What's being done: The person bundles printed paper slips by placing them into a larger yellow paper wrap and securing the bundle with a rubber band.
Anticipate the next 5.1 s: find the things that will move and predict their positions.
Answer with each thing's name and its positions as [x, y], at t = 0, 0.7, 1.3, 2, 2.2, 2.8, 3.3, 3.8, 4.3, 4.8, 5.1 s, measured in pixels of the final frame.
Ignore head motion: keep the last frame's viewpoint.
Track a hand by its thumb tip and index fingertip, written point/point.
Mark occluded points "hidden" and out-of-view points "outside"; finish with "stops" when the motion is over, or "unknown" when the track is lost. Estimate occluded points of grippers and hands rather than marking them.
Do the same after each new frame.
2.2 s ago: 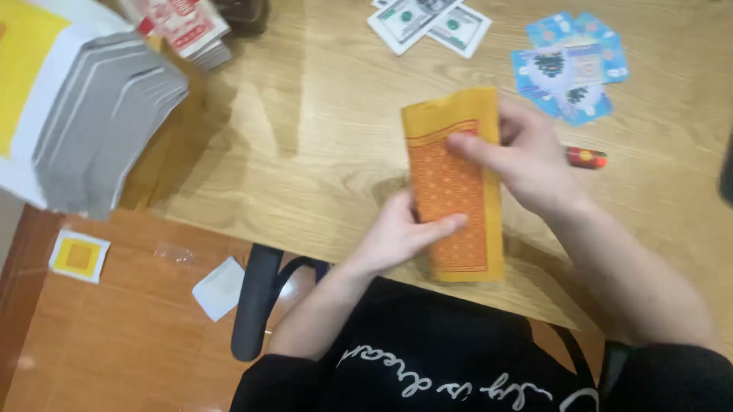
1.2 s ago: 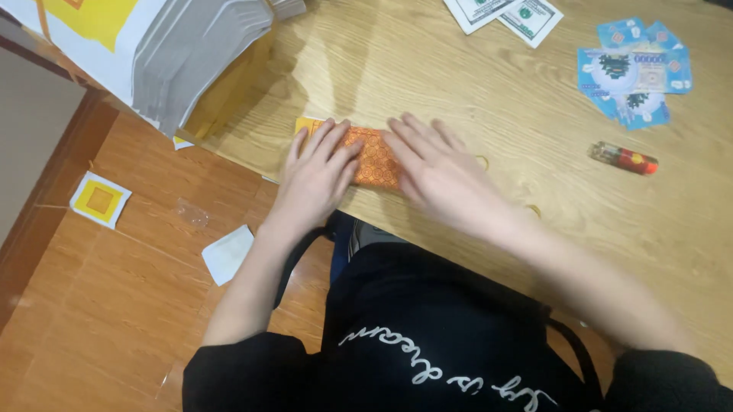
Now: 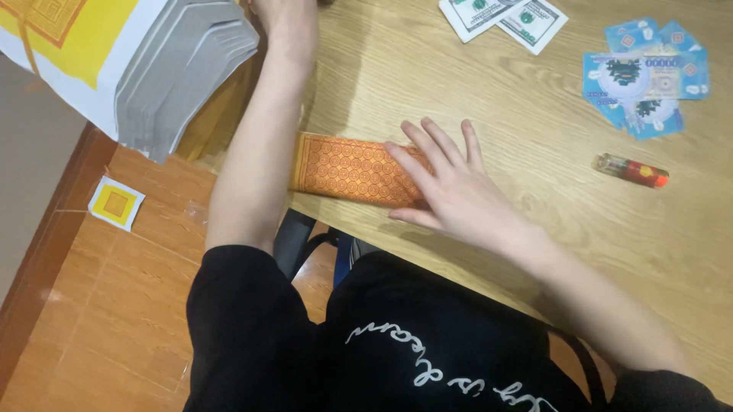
thick stack of red-printed paper slips: hidden [609, 207] [588, 238] [646, 209] [613, 211] [623, 211] [593, 201] [556, 175] [446, 148] [407, 186] [456, 203]
red lighter: [632, 171] [632, 171] [632, 171] [632, 171] [632, 171] [632, 171] [632, 171] [632, 171] [632, 171] [624, 174] [692, 172]
stack of red-printed paper slips: hidden hidden hidden hidden hidden hidden hidden outside [582, 285] [626, 269] [626, 269]
left hand: [356, 38]/[344, 3] [574, 323]/[580, 241] [607, 251]/[612, 238] [606, 249]/[628, 246] [618, 269]/[640, 267] [618, 265]/[632, 253] [613, 247]/[631, 204] [570, 198]/[572, 163] [441, 145]/[431, 127] [406, 171]/[454, 133] [469, 180]/[513, 180]
right hand: [392, 219]/[389, 149] [608, 238]/[621, 150] [589, 255]/[599, 180] [602, 262]/[678, 199] [622, 251]/[633, 211] [651, 263]/[605, 245] [600, 254]/[613, 223] [702, 247]/outside [561, 231]/[606, 187] [629, 189]/[632, 159] [686, 192]/[669, 169]

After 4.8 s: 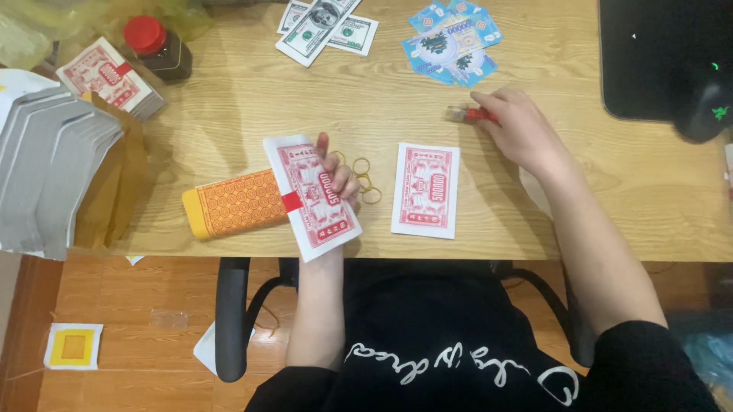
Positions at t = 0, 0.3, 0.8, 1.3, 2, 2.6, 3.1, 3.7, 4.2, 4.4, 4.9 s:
thick stack of red-printed paper slips: [313, 195] [360, 192] [380, 193] [393, 191] [400, 193] [380, 197] [384, 200] [382, 196] [385, 194] [384, 189] [392, 190]
red lighter: [473, 114] [491, 86] [466, 130] [378, 202] [373, 176] [392, 210] [381, 220] [358, 183] [375, 219] [361, 188] [362, 191]
left hand: [294, 178]/[323, 133] [356, 167]/[389, 152] [371, 160]/[402, 139] [366, 162]/[418, 133] [385, 154]/[425, 133] [332, 165]/[386, 138] [330, 162]/[379, 128] [316, 176]/[365, 143] [330, 181]/[381, 149] [330, 177]/[382, 147] [336, 181]/[390, 151]
right hand: [483, 124]/[473, 100] [494, 103]/[479, 93] [483, 160]/[486, 132] [406, 211]/[388, 193] [389, 186]/[392, 154] [394, 223]/[383, 210] [390, 223]/[381, 208] [373, 187]/[372, 169] [382, 222]/[377, 209] [373, 197]/[372, 186] [383, 199]/[377, 180]

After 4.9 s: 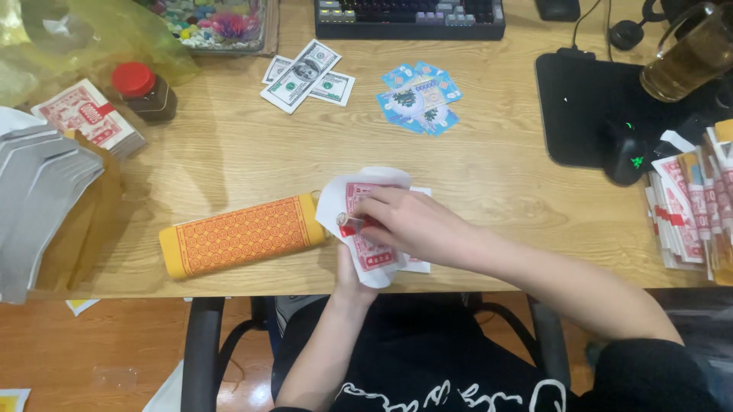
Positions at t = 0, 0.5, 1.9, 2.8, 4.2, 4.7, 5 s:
thick stack of red-printed paper slips: [369, 225] [355, 219] [350, 214] [359, 212] [373, 186] [418, 216] [438, 238]
red lighter: [352, 221] [360, 253] [334, 227] [345, 237] [405, 196] [506, 196] [506, 196]
left hand: [316, 217]/[367, 189] [307, 220]/[360, 194] [291, 219]/[342, 184] [295, 210]/[352, 181] [361, 213]/[338, 191] [394, 212]/[366, 162] [419, 230]/[408, 164]
right hand: [364, 232]/[357, 215] [366, 248]/[362, 241] [349, 237]/[349, 225] [372, 231]/[353, 220] [398, 208]/[402, 187] [517, 181]/[515, 170] [444, 231]/[435, 188]

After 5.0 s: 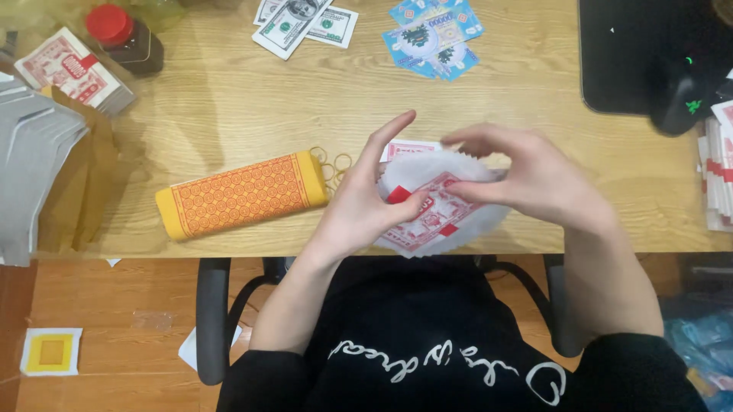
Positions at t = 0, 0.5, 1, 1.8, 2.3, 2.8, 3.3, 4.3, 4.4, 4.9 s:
thick stack of red-printed paper slips: [438, 206] [426, 167] [429, 177] [423, 177] [409, 182] [415, 192] [415, 192] [415, 192] [415, 192] [410, 173]
thin stack of paper slips with red band: hidden hidden hidden hidden [410, 174] [430, 144] [418, 146] [393, 141] [402, 130] [529, 73]
left hand: [422, 193]/[411, 117] [410, 178]/[406, 165] [407, 187]/[403, 172] [403, 188]/[401, 176] [398, 183]/[360, 135] [403, 142]/[399, 131] [389, 155]/[392, 132] [378, 152]/[372, 140] [384, 144]/[370, 125] [417, 210]/[425, 197]
right hand: [452, 193]/[443, 145] [467, 156]/[475, 139] [467, 158]/[476, 119] [455, 146]/[462, 139] [447, 169]/[452, 128] [454, 148]/[482, 85] [440, 145]/[442, 126] [424, 158]/[431, 136] [448, 144]/[450, 129] [559, 66]/[577, 57]

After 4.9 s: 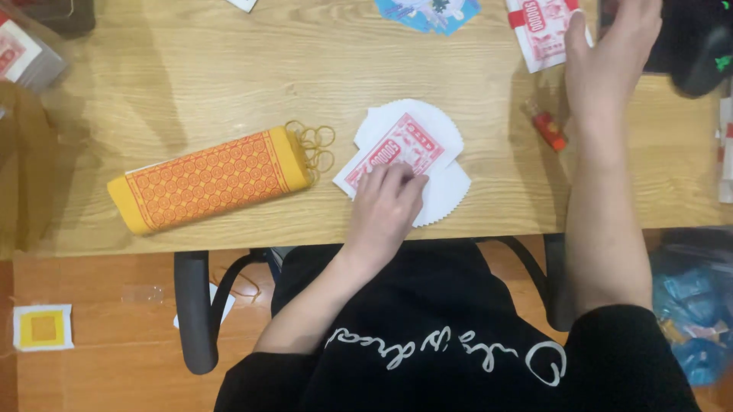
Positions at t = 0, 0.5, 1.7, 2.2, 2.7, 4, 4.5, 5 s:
thick stack of red-printed paper slips: [405, 160] [390, 159] [393, 162] [393, 160] [392, 160] [399, 159] [399, 163] [411, 167]
thin stack of paper slips with red band: [546, 25] [533, 36] stops
thin stack of red-printed paper slips: hidden hidden hidden hidden hidden hidden [381, 155] [407, 148]
left hand: [413, 191]/[421, 177] [414, 185]/[420, 177] [413, 178]/[411, 146] [415, 179]/[410, 145] [413, 178]/[409, 144] [409, 179]/[413, 150] [416, 177]/[399, 138] [398, 160]/[391, 120]
right hand: [582, 16]/[606, 4] [436, 96]/[400, 91] [416, 121]/[414, 121] [414, 116]/[405, 97] [417, 118]/[406, 96] [419, 107]/[396, 96] [410, 125]/[407, 113] [436, 136]/[436, 99]

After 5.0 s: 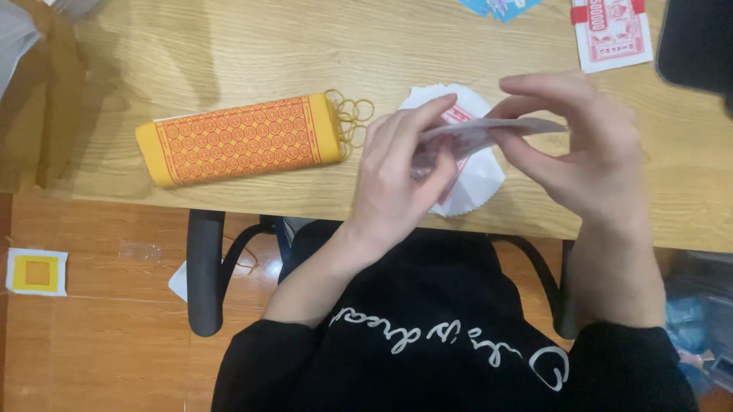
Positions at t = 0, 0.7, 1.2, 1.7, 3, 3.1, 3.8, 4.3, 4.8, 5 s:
thick stack of red-printed paper slips: [458, 162] [458, 162] [458, 162] [458, 162] [452, 145] [453, 145] [451, 147] [455, 158] stops
thin stack of red-printed paper slips: [481, 132] [435, 118] hidden hidden [615, 4] stops
thin stack of red-printed paper slips: hidden hidden hidden hidden hidden hidden hidden [458, 153] [461, 155] [476, 145]
left hand: [447, 146]/[452, 102] [411, 119]/[419, 110] [402, 123]/[398, 93] [409, 125]/[404, 101] [456, 183]/[456, 178] [455, 182]/[457, 177] [456, 184]/[459, 175] [446, 141]/[434, 124] [455, 113]/[459, 112] [460, 132]/[465, 117]
right hand: [494, 126]/[508, 86] [473, 125]/[485, 109] unknown

